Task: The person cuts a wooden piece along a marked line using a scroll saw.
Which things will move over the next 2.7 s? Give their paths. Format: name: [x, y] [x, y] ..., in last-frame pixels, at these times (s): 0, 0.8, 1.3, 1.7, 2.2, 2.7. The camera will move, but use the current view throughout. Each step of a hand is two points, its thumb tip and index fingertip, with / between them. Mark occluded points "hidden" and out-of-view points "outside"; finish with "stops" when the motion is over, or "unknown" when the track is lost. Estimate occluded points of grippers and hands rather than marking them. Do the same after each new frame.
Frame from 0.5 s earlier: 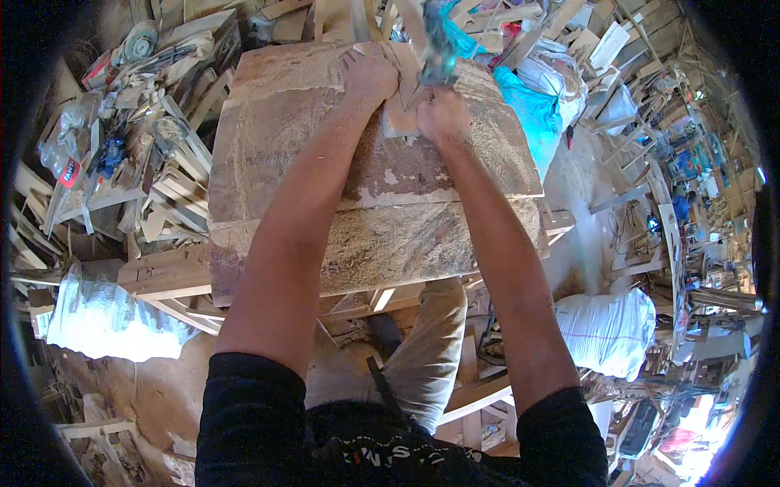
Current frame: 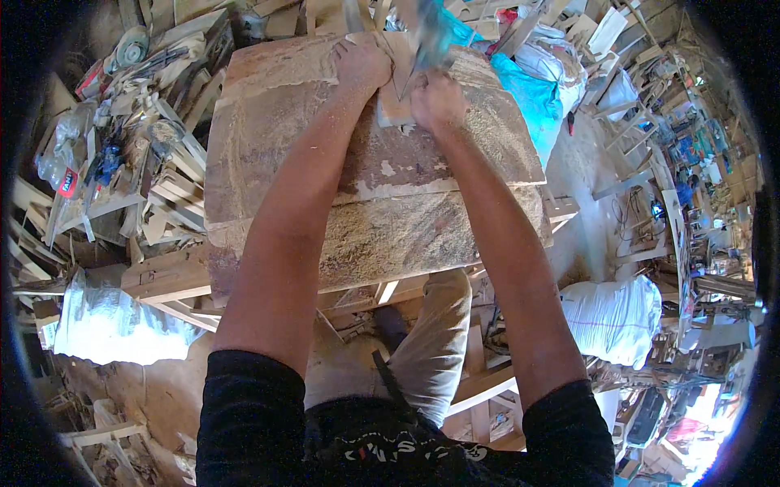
flat light wooden piece: [397, 74] [395, 77] [404, 79] [380, 70] [380, 82] [382, 89]
left hand: [380, 55]/[361, 37] [377, 55]/[361, 39] [387, 58]/[368, 48] [363, 48]/[347, 29] [394, 56]/[398, 41] [395, 65]/[396, 54]
right hand: [419, 86]/[426, 69] [417, 89]/[421, 69] [422, 92]/[428, 78] [398, 80]/[407, 80] [404, 72]/[407, 66] [418, 80]/[446, 73]

